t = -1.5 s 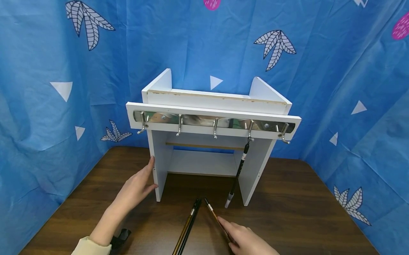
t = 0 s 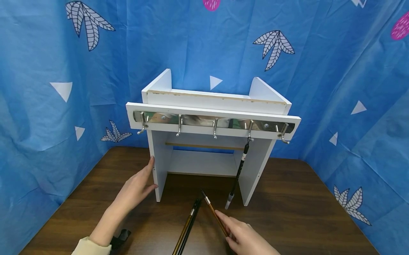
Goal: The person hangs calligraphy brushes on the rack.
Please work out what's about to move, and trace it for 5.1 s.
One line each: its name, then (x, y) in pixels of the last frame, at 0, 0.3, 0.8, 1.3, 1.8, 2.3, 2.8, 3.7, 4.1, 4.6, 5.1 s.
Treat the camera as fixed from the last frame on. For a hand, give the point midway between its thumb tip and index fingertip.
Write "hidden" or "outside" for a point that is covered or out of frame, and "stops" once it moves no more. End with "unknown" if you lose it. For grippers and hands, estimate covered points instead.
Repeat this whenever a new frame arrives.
reddish-brown calligraphy brush: (221, 225) (221, 223) (221, 223) (221, 221) (221, 218) (221, 218) (223, 217) (224, 214) stops
right hand: (220, 228) (221, 227) (221, 226) (220, 224) (221, 222) (220, 221) (222, 219) (224, 216) (225, 216) stops

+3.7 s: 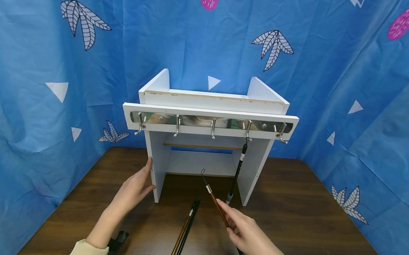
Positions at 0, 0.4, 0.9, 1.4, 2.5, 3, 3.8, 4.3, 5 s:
reddish-brown calligraphy brush: (222, 215) (224, 214) (224, 214) (225, 213) (228, 207) (232, 203) (241, 198) (247, 195) (257, 191)
right hand: (223, 217) (224, 217) (224, 217) (226, 216) (229, 210) (233, 206) (242, 202) (249, 200) (259, 196)

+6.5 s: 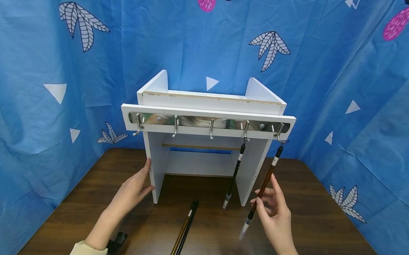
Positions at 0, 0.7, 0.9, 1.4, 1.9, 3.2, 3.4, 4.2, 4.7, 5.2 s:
reddish-brown calligraphy brush: (263, 189) (263, 190) (263, 190) (263, 190) (263, 191) (262, 190) (262, 188) (262, 184) (262, 182) (262, 180)
right hand: (267, 191) (267, 191) (267, 191) (268, 190) (268, 190) (266, 188) (265, 187) (266, 184) (261, 185) (258, 187)

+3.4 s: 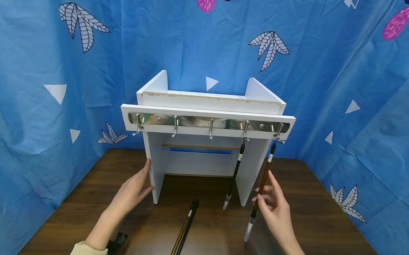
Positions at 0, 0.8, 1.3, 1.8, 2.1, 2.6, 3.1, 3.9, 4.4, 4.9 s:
reddish-brown calligraphy brush: (261, 188) (262, 184) (262, 182) stops
right hand: (265, 187) (266, 184) (261, 185) (258, 187) (257, 189) (255, 191) (255, 202) (262, 186) (268, 178) (270, 176)

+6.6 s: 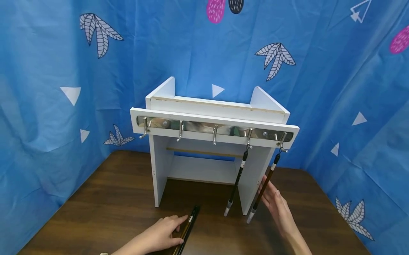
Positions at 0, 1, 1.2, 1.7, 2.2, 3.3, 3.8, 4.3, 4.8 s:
golden-brown calligraphy brush: (181, 239) (178, 235) (177, 236) (175, 236) (172, 235) (170, 230) (170, 227) (169, 224) (170, 220)
left hand: (185, 233) (183, 233) (182, 233) (180, 231) (177, 230) (175, 220) (175, 216) (175, 214) (176, 210)

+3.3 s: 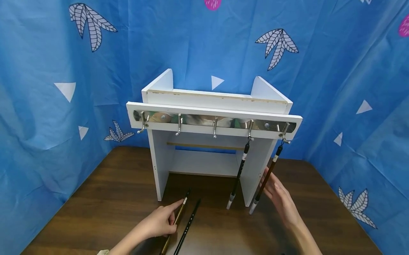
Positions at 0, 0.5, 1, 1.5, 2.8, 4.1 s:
golden-brown calligraphy brush: (174, 226) (173, 223) (172, 221) (173, 217) (174, 208) (173, 208)
left hand: (178, 216) (178, 212) (177, 210) (179, 206) (177, 196) (175, 195)

